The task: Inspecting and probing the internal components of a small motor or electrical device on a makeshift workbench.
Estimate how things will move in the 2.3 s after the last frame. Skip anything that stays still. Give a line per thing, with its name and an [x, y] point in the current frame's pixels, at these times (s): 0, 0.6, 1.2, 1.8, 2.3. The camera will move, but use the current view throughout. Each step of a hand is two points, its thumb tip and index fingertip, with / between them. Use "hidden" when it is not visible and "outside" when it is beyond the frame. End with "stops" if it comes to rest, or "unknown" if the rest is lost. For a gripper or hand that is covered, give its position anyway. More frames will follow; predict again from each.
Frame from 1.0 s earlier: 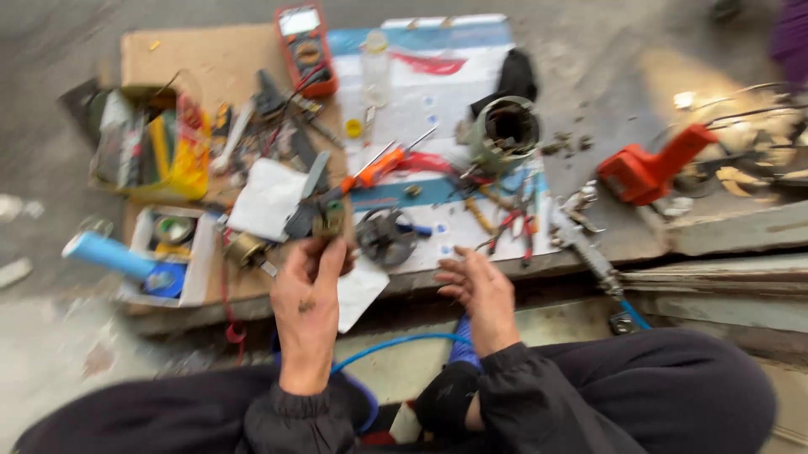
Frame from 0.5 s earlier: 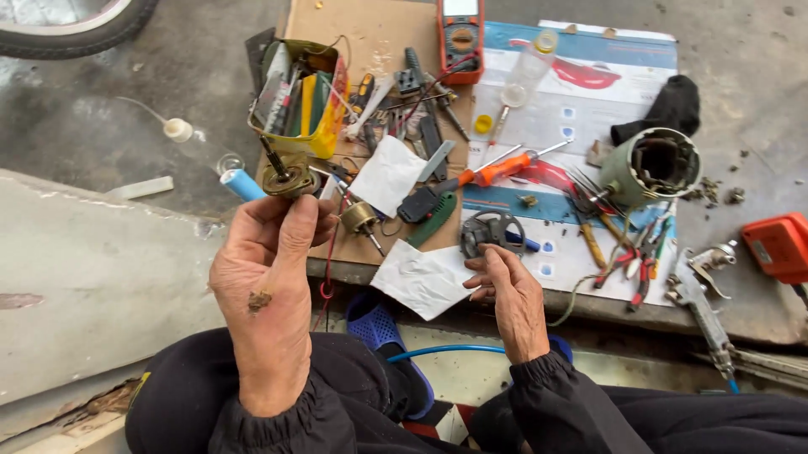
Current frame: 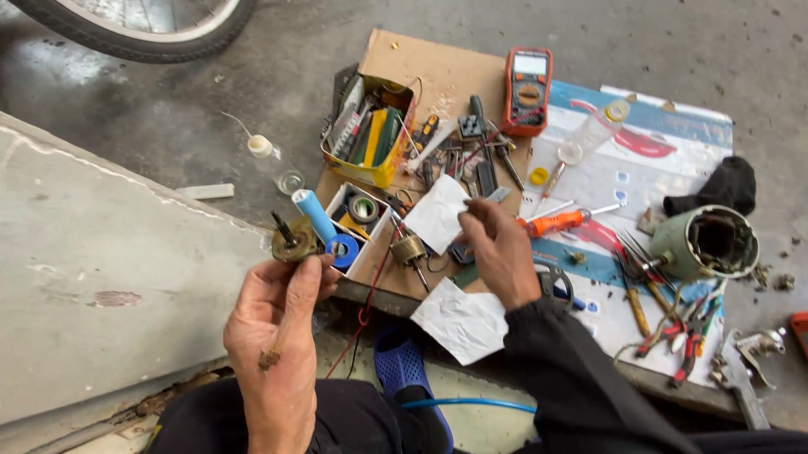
brass motor part with black shaft: [294, 242] [334, 219] [486, 203] [567, 230] [513, 195]
white paper tissue: [438, 212] [436, 209] [507, 213] [540, 325] [538, 323]
left hand: [312, 270]/[314, 262] [345, 246]/[348, 238] [497, 224]/[487, 220] [573, 254]/[558, 248] [523, 216]/[512, 213]
right hand: [465, 220]/[466, 204] [456, 190]/[459, 193] [519, 248]/[522, 240] [558, 289]/[547, 290] [556, 301]/[548, 298]

